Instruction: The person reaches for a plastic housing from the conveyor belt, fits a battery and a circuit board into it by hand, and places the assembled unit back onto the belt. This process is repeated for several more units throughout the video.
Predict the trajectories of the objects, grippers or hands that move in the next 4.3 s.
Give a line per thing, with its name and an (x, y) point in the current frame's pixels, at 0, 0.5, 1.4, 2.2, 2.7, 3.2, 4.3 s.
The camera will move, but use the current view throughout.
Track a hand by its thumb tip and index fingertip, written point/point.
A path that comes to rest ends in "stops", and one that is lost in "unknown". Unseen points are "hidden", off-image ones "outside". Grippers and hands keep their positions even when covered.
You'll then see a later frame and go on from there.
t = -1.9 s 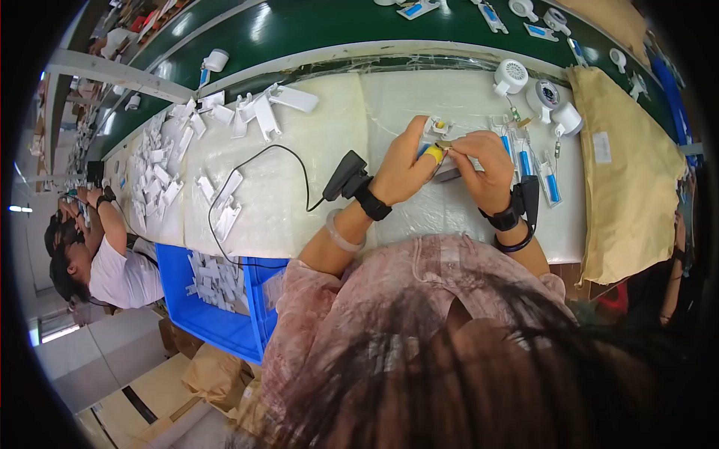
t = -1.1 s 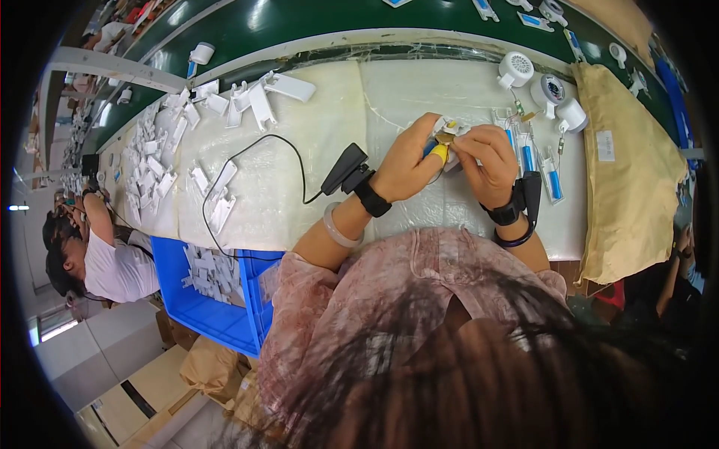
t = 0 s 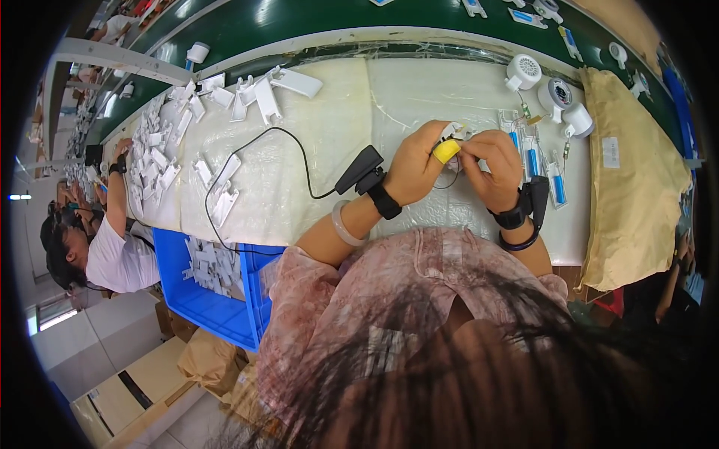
white mini fan with battery housing: (453, 138) (424, 121) (442, 142) outside (120, 9) stops
white mini fan with battery housing: outside outside outside outside (340, 4) (341, 108) (342, 121)
left hand: (450, 149)/(456, 131) (412, 110)/(425, 108) (423, 123)/(441, 127) (269, 16)/(247, 5) (346, 12)/(340, 13) (367, 93)/(377, 101) (316, 94)/(354, 108)
right hand: (463, 151)/(468, 145) (453, 154)/(466, 112) (464, 199)/(471, 169) (455, 193)/(463, 163) (455, 193)/(462, 163) (375, 107)/(379, 57) (392, 98)/(388, 95)

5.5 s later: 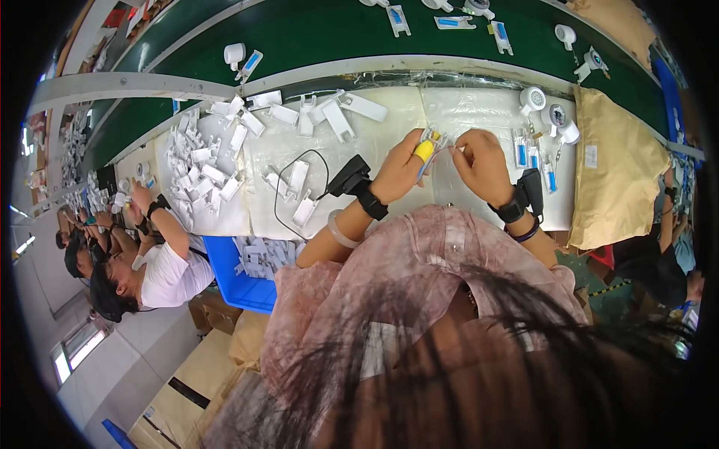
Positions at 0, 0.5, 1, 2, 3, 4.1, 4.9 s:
white mini fan with battery housing: (431, 150) (437, 139) (443, 144) (442, 141) (247, 32) stops
white mini fan with battery housing: (395, 17) (395, 17) (395, 17) (395, 17) (333, 15) (412, 117) (431, 150)
left hand: (426, 148)/(436, 140) (435, 155)/(441, 136) (439, 165)/(442, 146) (440, 160)/(443, 147) (345, 44)/(331, 34) (415, 110)/(420, 89) (419, 149)/(431, 129)
right hand: (456, 150)/(459, 144) (456, 153)/(456, 147) (456, 157)/(455, 152) (453, 157)/(453, 154) (433, 148)/(429, 140) (433, 143)/(426, 149) (442, 168)/(442, 169)

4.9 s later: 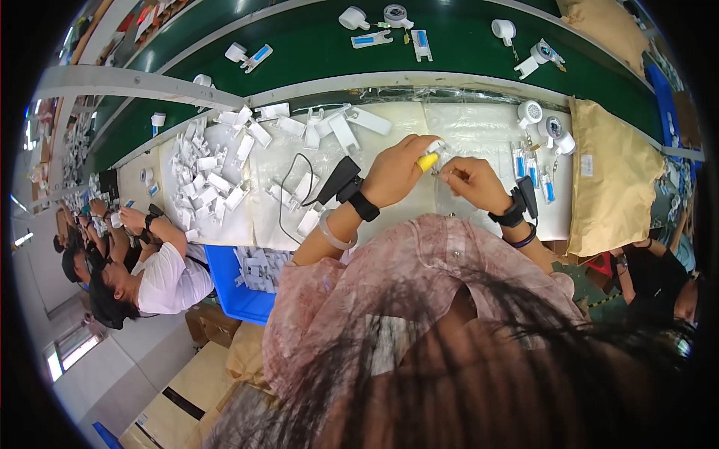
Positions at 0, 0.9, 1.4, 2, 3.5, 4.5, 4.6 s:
left hand: (423, 161)/(434, 141) (439, 176)/(445, 155) (440, 179)/(446, 161) (439, 180)/(445, 161) (445, 175)/(447, 161) (435, 168)/(443, 159) (435, 169)/(443, 160)
right hand: (444, 180)/(444, 180) (453, 171)/(453, 167) (453, 170)/(455, 166) (454, 169)/(456, 166) (453, 172)/(454, 166) (446, 166)/(446, 161) (446, 165)/(446, 161)

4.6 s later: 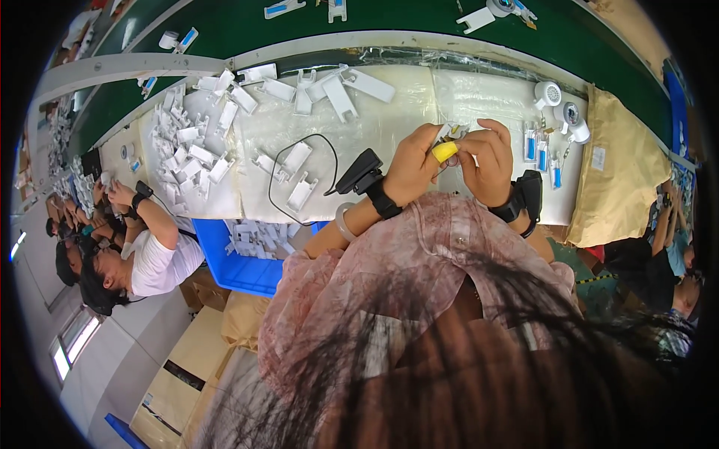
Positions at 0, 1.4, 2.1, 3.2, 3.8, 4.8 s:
white mini fan with battery housing: (451, 138) outside stops
white mini fan with battery housing: (282, 8) (265, 7) (422, 138) (453, 117) (461, 113) (460, 110)
left hand: (445, 147)/(454, 138) (288, 25)/(270, 18) (406, 156)/(429, 138) (436, 119)/(444, 97) (441, 134)/(453, 101) (446, 128)/(452, 106)
right hand: (458, 146)/(459, 143) (504, 74)/(502, 68) (427, 128)/(418, 102) (467, 123)/(469, 115) stops

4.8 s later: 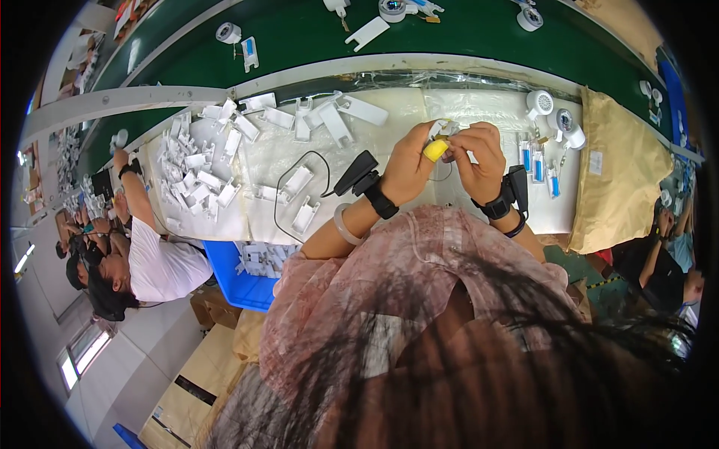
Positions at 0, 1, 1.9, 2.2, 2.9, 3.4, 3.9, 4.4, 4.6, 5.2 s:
white mini fan with battery housing: (443, 135) (527, 10) stops
white mini fan with battery housing: (242, 46) (238, 48) (370, 125) (396, 154) (419, 186) (422, 146) (428, 146) stops
left hand: (436, 150)/(441, 127) (257, 60)/(236, 53) (373, 123)/(387, 126) (402, 138)/(413, 141) (421, 156)/(435, 152) (418, 148)/(423, 130) (428, 161)/(438, 135) stops
right hand: (455, 145)/(454, 139) (554, 73)/(564, 71) (415, 119)/(408, 110) (434, 144)/(432, 152) (442, 166)/(441, 161) (452, 154)/(449, 141) (448, 155)/(449, 148) stops

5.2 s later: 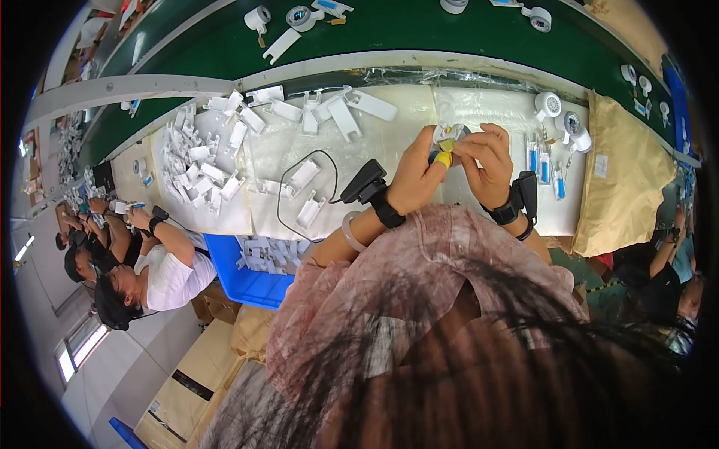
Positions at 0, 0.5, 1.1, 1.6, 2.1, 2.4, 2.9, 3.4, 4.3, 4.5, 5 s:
white mini fan with battery housing: (446, 139) (447, 138) (447, 137) (438, 132) (445, 151) (445, 158) (458, 96) (520, 38) stops
white mini fan with battery housing: (267, 33) (267, 33) (267, 33) (267, 33) (267, 33) (267, 33) (267, 33) (209, 38) (438, 71) (452, 75) (458, 73)
white mini fan with battery housing: (313, 15) (313, 15) (313, 15) (313, 15) (313, 15) (313, 15) (313, 15) (251, 26) (415, 38) stops
left hand: (442, 159)/(447, 137) (448, 158)/(451, 133) (441, 149)/(446, 133) (442, 150)/(443, 131) (442, 163)/(445, 139) (445, 161)/(444, 142) (309, 56)/(303, 51) (258, 31)/(240, 46) (453, 142)/(451, 138) (431, 95)/(430, 87) (427, 65)/(415, 55)
right hand: (460, 150)/(459, 146) (459, 150)/(458, 144) (457, 148)/(456, 145) (451, 152)/(455, 135) (438, 182)/(441, 130) (441, 180)/(441, 132) (479, 98)/(465, 93) (517, 85)/(515, 78) (488, 120)/(482, 115) (493, 130)/(488, 125) (479, 141)/(474, 137)

